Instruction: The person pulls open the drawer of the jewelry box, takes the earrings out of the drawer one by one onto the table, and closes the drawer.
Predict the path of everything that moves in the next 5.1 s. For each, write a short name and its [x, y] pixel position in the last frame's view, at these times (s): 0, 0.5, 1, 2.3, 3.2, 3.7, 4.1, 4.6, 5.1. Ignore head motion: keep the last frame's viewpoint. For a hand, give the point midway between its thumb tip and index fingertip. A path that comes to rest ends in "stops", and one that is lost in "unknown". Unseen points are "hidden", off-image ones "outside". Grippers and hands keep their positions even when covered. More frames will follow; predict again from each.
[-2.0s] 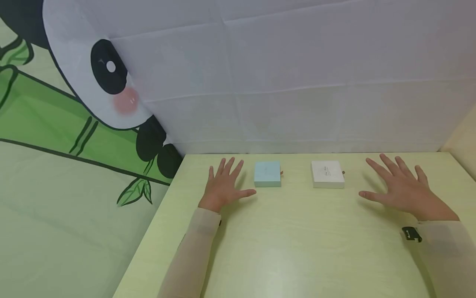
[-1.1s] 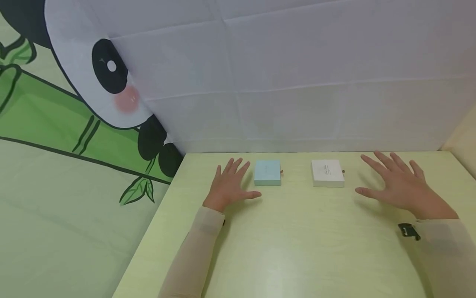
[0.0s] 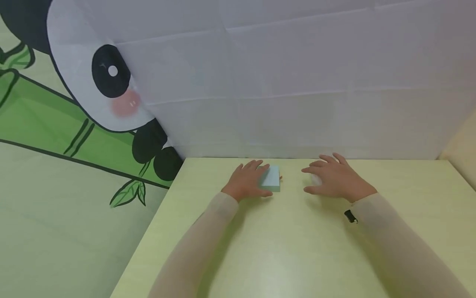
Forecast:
drawer of the light blue jewelry box: [279, 179] [279, 179] [279, 179] [272, 195] [280, 183] [280, 182] [280, 188] [282, 190] [278, 186]
left hand: [263, 178] [266, 181] [260, 186] [255, 193] [263, 181] [261, 180] [259, 185] [258, 186] [258, 188]
right hand: [296, 180] [284, 183] [268, 188] [266, 196] [282, 182] [285, 180] [289, 186] [292, 188] [290, 191]

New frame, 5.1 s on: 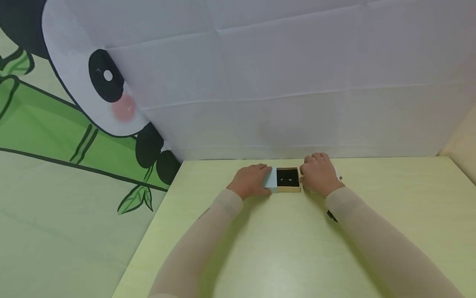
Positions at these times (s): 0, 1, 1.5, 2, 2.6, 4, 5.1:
right hand: [296, 177] [286, 167] [281, 169] [279, 173] [278, 176] [276, 171] [270, 187]

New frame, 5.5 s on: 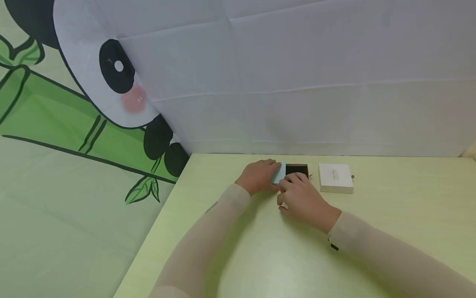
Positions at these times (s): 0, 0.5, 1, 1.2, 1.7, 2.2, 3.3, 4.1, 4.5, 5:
small stud earring: [280, 206] hidden hidden hidden hidden [278, 227] stops
right hand: [274, 207] [273, 221] [270, 225] [270, 225] [270, 225] [278, 209] [294, 180] stops

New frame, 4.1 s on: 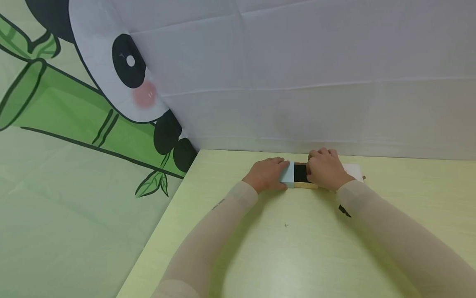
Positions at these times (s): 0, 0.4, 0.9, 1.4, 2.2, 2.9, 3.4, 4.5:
small stud earring: hidden hidden hidden hidden [303, 180] [304, 199] hidden [306, 222]
right hand: [303, 178] [302, 178] [303, 178] [303, 176] [300, 178] [300, 199] [299, 215] [303, 204]

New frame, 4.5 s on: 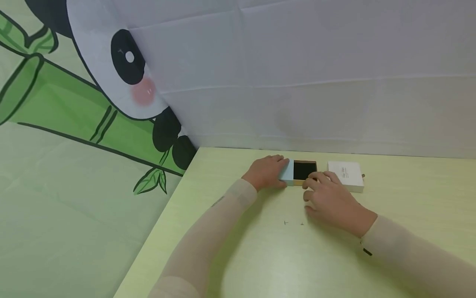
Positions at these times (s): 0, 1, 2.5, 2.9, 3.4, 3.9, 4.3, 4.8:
drawer of the light blue jewelry box: [305, 171] [305, 171] [300, 170] [297, 170] stops
right hand: [301, 203] [314, 175] [303, 172] [296, 170] [291, 172] [298, 171] [321, 170] [362, 182]

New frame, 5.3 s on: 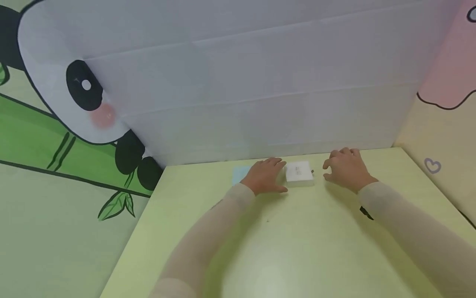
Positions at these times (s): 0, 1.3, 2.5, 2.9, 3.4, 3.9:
drawer of the white jewelry box: [311, 172] [311, 172] [320, 174] stops
right hand: [317, 174] [306, 174] [326, 176] [328, 175] [330, 172] [318, 173]

